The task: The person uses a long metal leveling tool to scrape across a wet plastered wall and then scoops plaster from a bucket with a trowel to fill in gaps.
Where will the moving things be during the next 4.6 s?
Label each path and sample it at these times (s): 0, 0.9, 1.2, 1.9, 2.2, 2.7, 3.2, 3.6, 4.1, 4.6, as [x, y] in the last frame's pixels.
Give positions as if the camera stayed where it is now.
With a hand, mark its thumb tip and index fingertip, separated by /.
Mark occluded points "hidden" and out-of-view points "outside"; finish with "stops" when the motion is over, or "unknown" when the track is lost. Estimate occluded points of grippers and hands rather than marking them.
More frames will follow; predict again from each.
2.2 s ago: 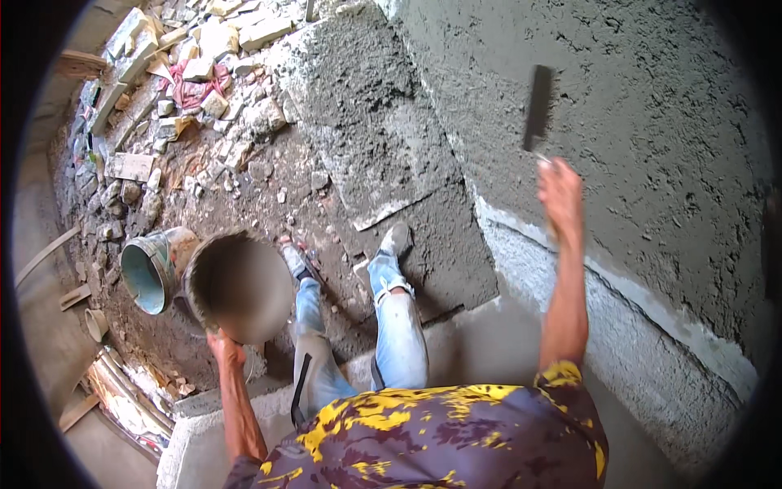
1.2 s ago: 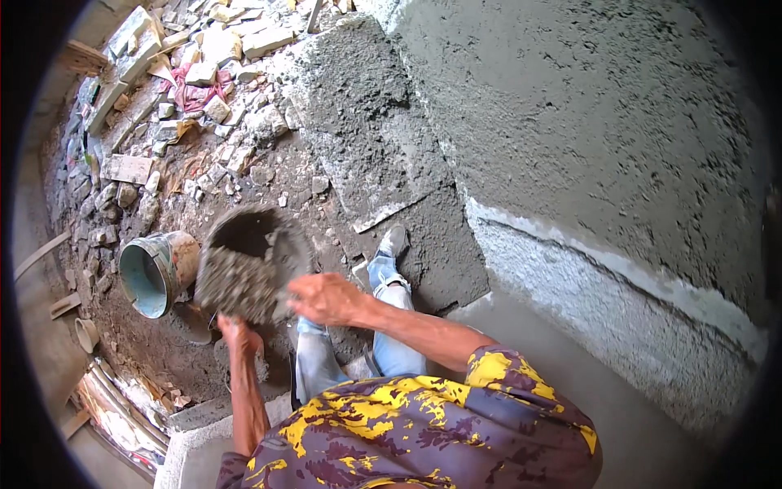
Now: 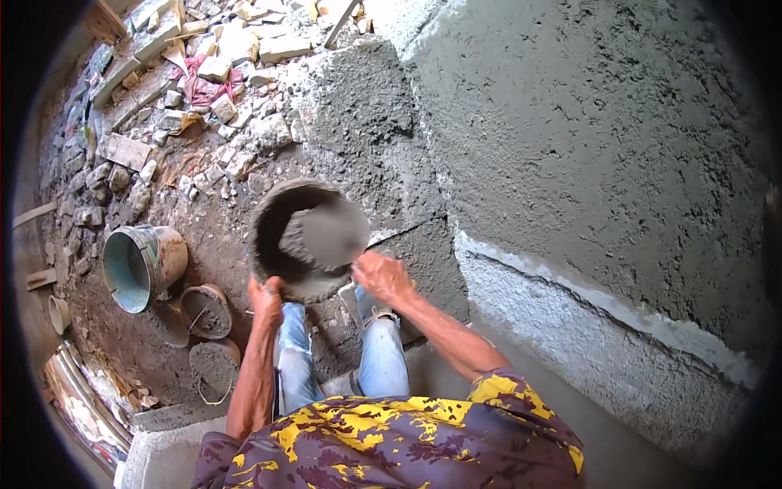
mortar-coated black bucket: [305, 241] [326, 246] [303, 234] [253, 224] [318, 195] [309, 172] [263, 207] [330, 184] [276, 180] [239, 235]
metal trowel with wooden handle: [323, 240] [365, 218] [319, 234] [449, 69] [390, 127] [331, 163] [435, 48] [370, 155] [284, 169] [530, 22]
left hand: [279, 277]/[271, 267] [298, 279]/[292, 269] [274, 267]/[269, 254] [244, 251]/[231, 245] [300, 223]/[293, 217] [284, 207]/[274, 201] [254, 239]/[241, 232] [306, 217]/[298, 213] [254, 223]/[245, 218] [232, 260]/[222, 252]
right hand: [356, 269]/[360, 260] [400, 236]/[401, 235] [346, 256]/[354, 252] [451, 96]/[450, 101] [435, 143]/[438, 144] [360, 184]/[366, 181] [430, 84]/[428, 89] [397, 167]/[401, 165] [326, 190]/[336, 188] [520, 48]/[517, 56]

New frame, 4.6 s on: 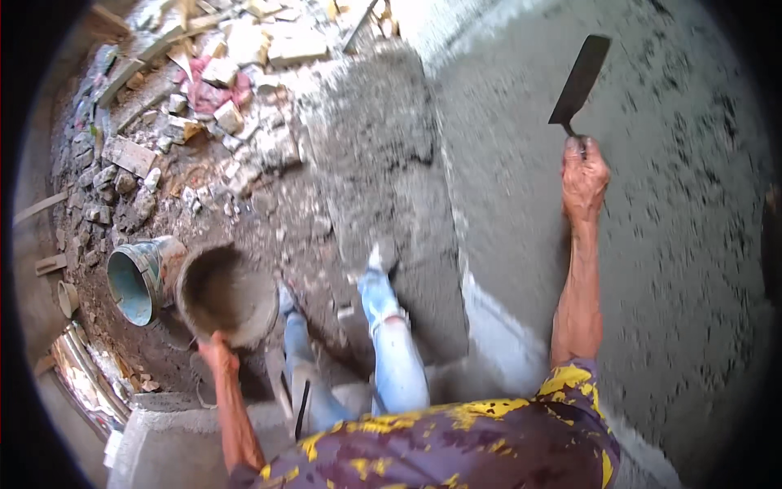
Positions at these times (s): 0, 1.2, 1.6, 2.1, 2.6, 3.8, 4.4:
mortar-coated black bucket: [227, 295] [212, 314] [272, 323] [249, 334] [205, 337] [225, 359] [183, 333]
metal trowel with wooden handle: [579, 83] hidden [366, 321] [258, 347] [463, 198] [261, 355] [134, 394]
left hand: [222, 322]/[212, 311] [209, 359]/[198, 349] [250, 357]/[240, 342] [227, 371]/[216, 355] [213, 372]/[200, 358] [218, 388]/[209, 371] [183, 380]/[166, 361]
right hand: [557, 124]/[550, 131] [423, 248]/[413, 249] [418, 358]/[420, 351] [298, 374]/[306, 365] [495, 218]/[481, 215] [290, 355]/[296, 347] [208, 407]/[207, 389]

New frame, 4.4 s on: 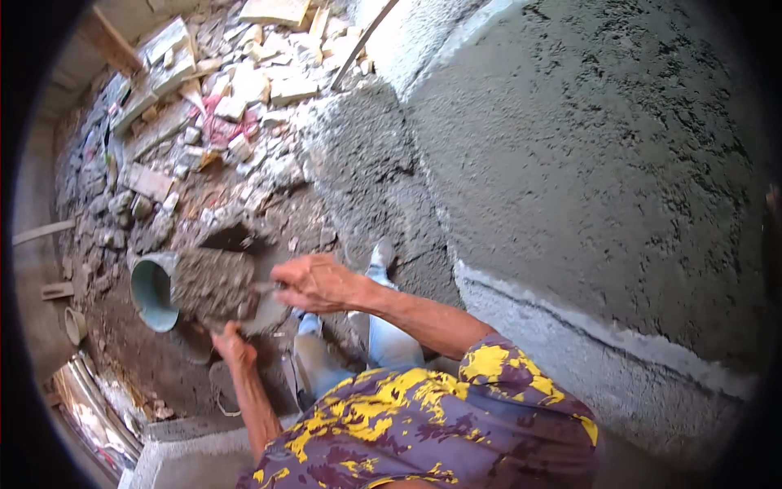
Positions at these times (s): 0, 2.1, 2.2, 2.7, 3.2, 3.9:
mortar-coated black bucket: [244, 279] [407, 335] [406, 341] [298, 380] [306, 389] [359, 384]
metal trowel with wooden handle: [216, 285] [431, 331] [425, 337] [300, 408] [620, 266] [379, 377]
left hand: [237, 322]/[221, 307] [380, 359]/[375, 345] [376, 365]/[370, 349] [286, 414]/[274, 400] [307, 414]/[292, 404] [335, 411]/[327, 398]
right hand: [290, 286]/[290, 275] [446, 335]/[451, 334] [439, 340]/[444, 339] [349, 420]/[355, 412] [593, 296]/[590, 294] [406, 395]/[411, 389]

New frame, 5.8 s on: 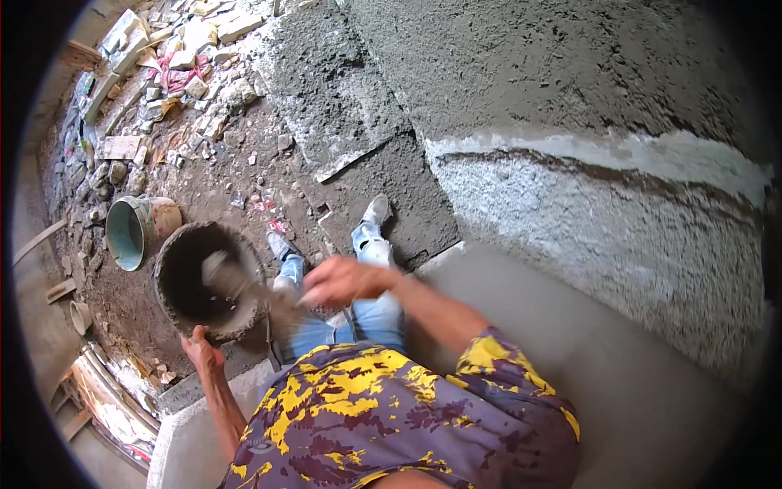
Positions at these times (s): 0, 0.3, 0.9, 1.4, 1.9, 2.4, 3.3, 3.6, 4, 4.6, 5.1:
mortar-coated black bucket: [210, 281] [246, 265] [262, 258] [200, 301] [277, 242] [259, 235] [256, 247] [315, 230] [243, 263] [244, 285] [302, 272]
metal trowel with wooden handle: [242, 287] [628, 115] [274, 261] [213, 354] [434, 135] [256, 245] [538, 136] [338, 233] [245, 253] [733, 161] [332, 274]
left hand: [203, 324]/[193, 313] [233, 304]/[225, 295] [234, 297]/[221, 271] [194, 348]/[186, 338] [253, 281]/[243, 266] [224, 279]/[215, 252] [234, 278]/[224, 265] [279, 263]/[263, 216] [210, 303]/[205, 285] [228, 323]/[221, 313] [268, 306]/[251, 260]
right hand: [326, 276]/[322, 275] [593, 174]/[588, 177] [317, 285]/[325, 278] [285, 341]/[284, 332] [494, 200]/[492, 193] [296, 275]/[307, 260] [563, 207]/[563, 202] [365, 238]/[373, 236] [293, 289]/[303, 277] [662, 210]/[654, 207] [353, 283]/[360, 283]

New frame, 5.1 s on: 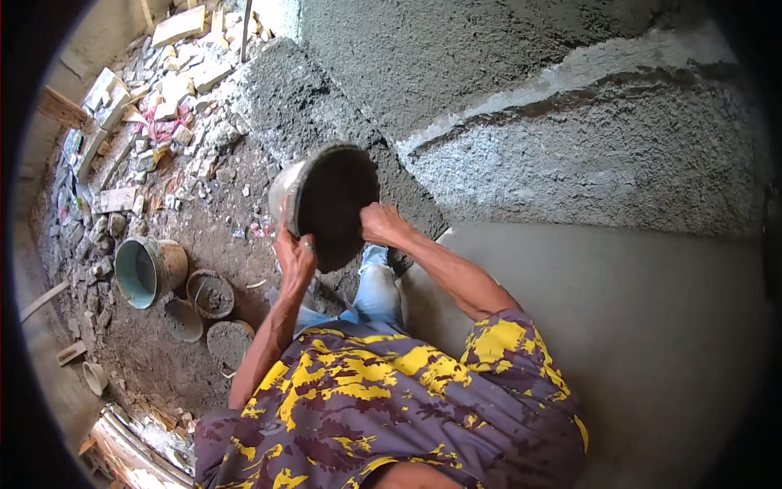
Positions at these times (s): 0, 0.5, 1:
mortar-coated black bucket: [328, 207] [260, 250] [267, 258]
metal trowel with wooden handle: [348, 221] [278, 242] [481, 49]
left hand: [302, 242]/[284, 206] [241, 295]/[231, 288] [256, 299]/[246, 293]
right hand: [367, 225]/[372, 225] [336, 254]/[338, 248] [505, 121]/[502, 120]

